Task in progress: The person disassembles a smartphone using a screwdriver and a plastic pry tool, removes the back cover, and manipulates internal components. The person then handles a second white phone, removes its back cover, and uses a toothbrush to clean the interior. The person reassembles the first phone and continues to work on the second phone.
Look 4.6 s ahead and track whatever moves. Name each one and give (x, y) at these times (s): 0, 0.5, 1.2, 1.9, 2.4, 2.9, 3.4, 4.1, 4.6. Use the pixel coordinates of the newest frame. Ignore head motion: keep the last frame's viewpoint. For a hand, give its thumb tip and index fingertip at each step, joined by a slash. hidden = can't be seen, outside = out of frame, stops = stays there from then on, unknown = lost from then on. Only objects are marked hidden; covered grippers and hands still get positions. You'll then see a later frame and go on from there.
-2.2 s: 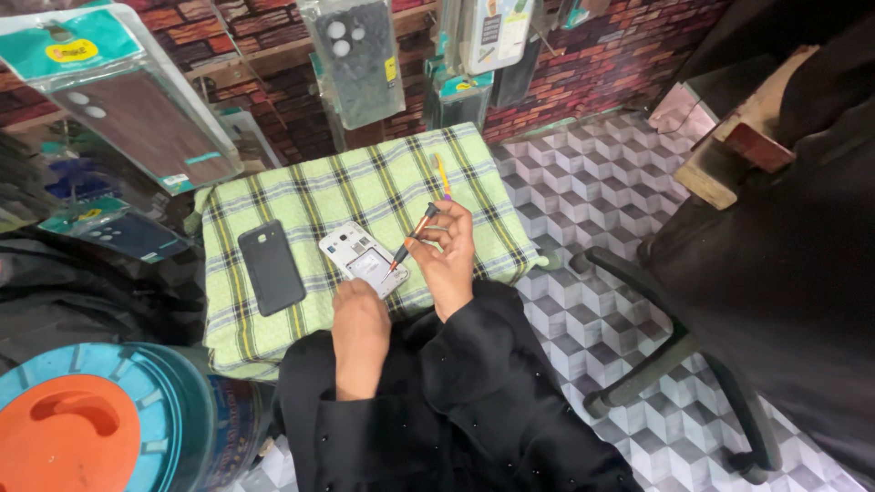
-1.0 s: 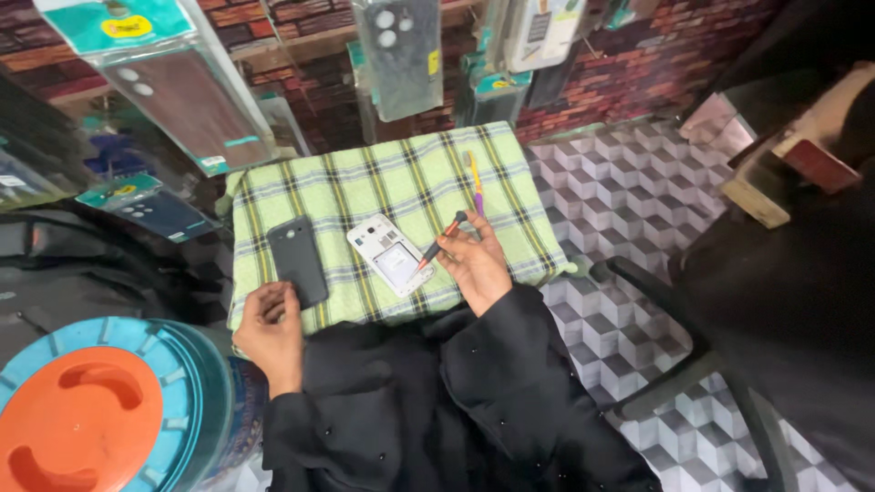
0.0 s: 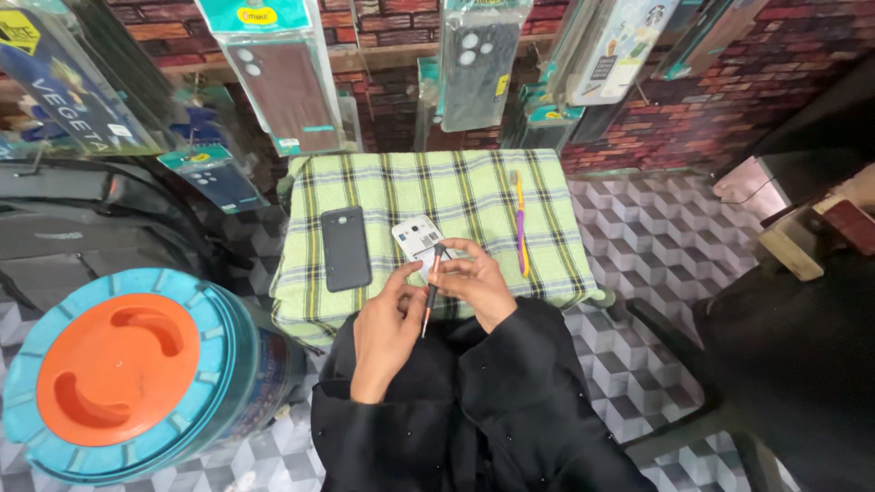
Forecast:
black and orange screwdriver: (432, 287) (351, 235) (334, 240) (342, 249) stops
smartphone body: (422, 247) (424, 251) (428, 253) (428, 254) (428, 255) (427, 247) (411, 233) (413, 246) (424, 251)
left hand: (425, 292)/(421, 264) (355, 255)/(346, 234) (359, 261)/(346, 235) (334, 265)/(335, 237) (318, 269)/(316, 255) (396, 260)/(400, 255) (402, 241)/(402, 227) (414, 242)/(431, 254) (427, 250)/(438, 257)
right hand: (435, 276)/(440, 245) (422, 280)/(431, 245) (419, 302)/(420, 271) (446, 286)/(444, 267) (445, 276)/(445, 256) (427, 274)/(449, 243) (416, 280)/(420, 260) (412, 278)/(423, 265) (425, 277)/(434, 267)

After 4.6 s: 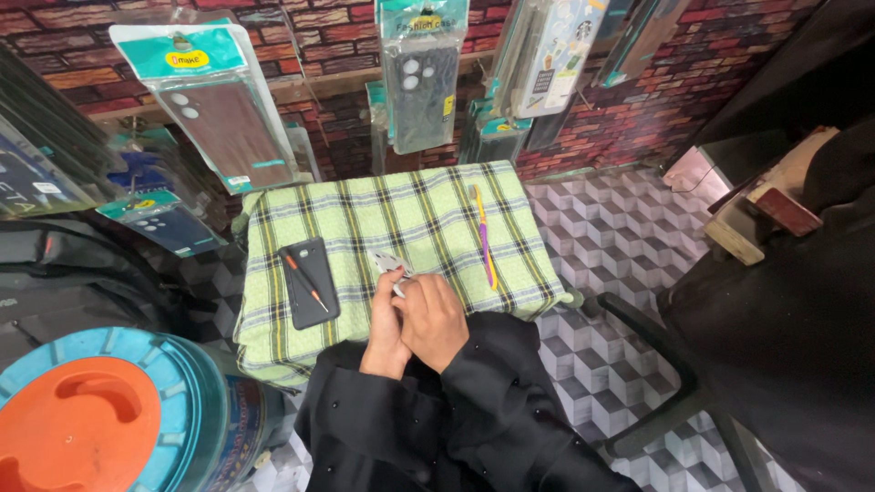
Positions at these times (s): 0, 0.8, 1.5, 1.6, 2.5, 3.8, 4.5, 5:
smartphone body: (392, 273) (395, 270) (366, 268) (367, 267) (396, 279) (410, 290) (397, 281) (381, 268)
blue circuit board: hidden (382, 249) (348, 247) (349, 247) (391, 256) (416, 254) (424, 270) (433, 268)
left hand: (396, 270)/(408, 276) (374, 266)/(408, 253) (348, 269)/(359, 252) (348, 267)/(362, 252) (391, 286)/(393, 270) (398, 281)/(405, 271) (381, 281)/(387, 269) (368, 275)/(369, 257)
right hand: (397, 300)/(404, 288) (467, 254)/(444, 254) (470, 259)/(451, 254) (466, 259)/(445, 256) (415, 287)/(415, 251) (429, 272)/(432, 258) (440, 276)/(438, 260) (442, 271)/(441, 251)

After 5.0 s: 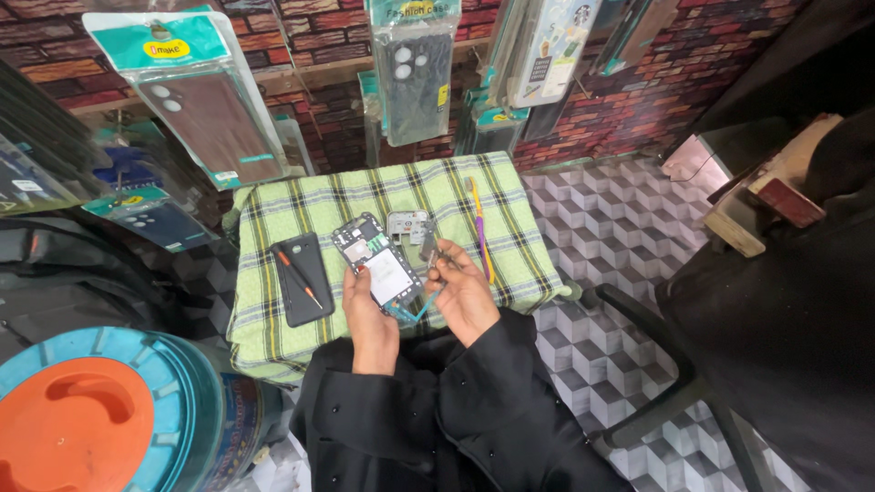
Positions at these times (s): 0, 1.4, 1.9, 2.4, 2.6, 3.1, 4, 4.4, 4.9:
smartphone body: (377, 262) (389, 259) (354, 268) (344, 260) (343, 257) (353, 245) (350, 252) (354, 254) (371, 247)
blue circuit board: (429, 262) (436, 273) (411, 260) (410, 260) (411, 257) (404, 268) (423, 265) stops
left hand: (364, 270)/(365, 252) (381, 267)/(377, 247) (346, 276)/(333, 258) (348, 272)/(328, 252) (352, 274)/(325, 253) (369, 265)/(343, 239) (368, 272)/(340, 242) (369, 273)/(348, 243) (399, 285)/(366, 241)
right hand: (439, 265)/(438, 245) (450, 256)/(446, 247) (431, 278)/(423, 250) (409, 300)/(392, 278) (399, 293)/(395, 279) (410, 276)/(407, 274) (436, 266)/(434, 248) (418, 273)/(417, 249) (412, 277)/(413, 251)

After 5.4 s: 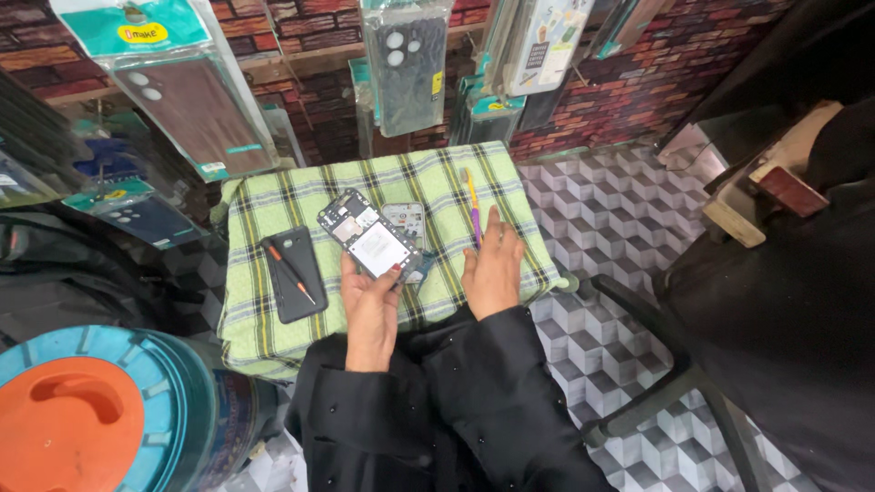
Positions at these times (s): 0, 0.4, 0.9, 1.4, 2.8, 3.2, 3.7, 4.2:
smartphone body: (368, 238) (372, 241) (387, 241) (374, 225) (344, 219) stops
yellow and purple toothbrush: (474, 219) (472, 221) (474, 221) (464, 276) (430, 298) (444, 286) (428, 299) (423, 301)
left hand: (396, 271)/(361, 234) (406, 281)/(366, 235) (405, 271)/(377, 233) (389, 256)/(366, 216) (364, 253)/(334, 214) (351, 248)/(339, 213) stops
right hand: (471, 253)/(494, 209) (474, 264)/(487, 225) (490, 255)/(488, 225) (496, 306)/(488, 286) (459, 323)/(445, 290) (466, 316)/(453, 282) (453, 323)/(437, 296) (450, 323)/(434, 294)

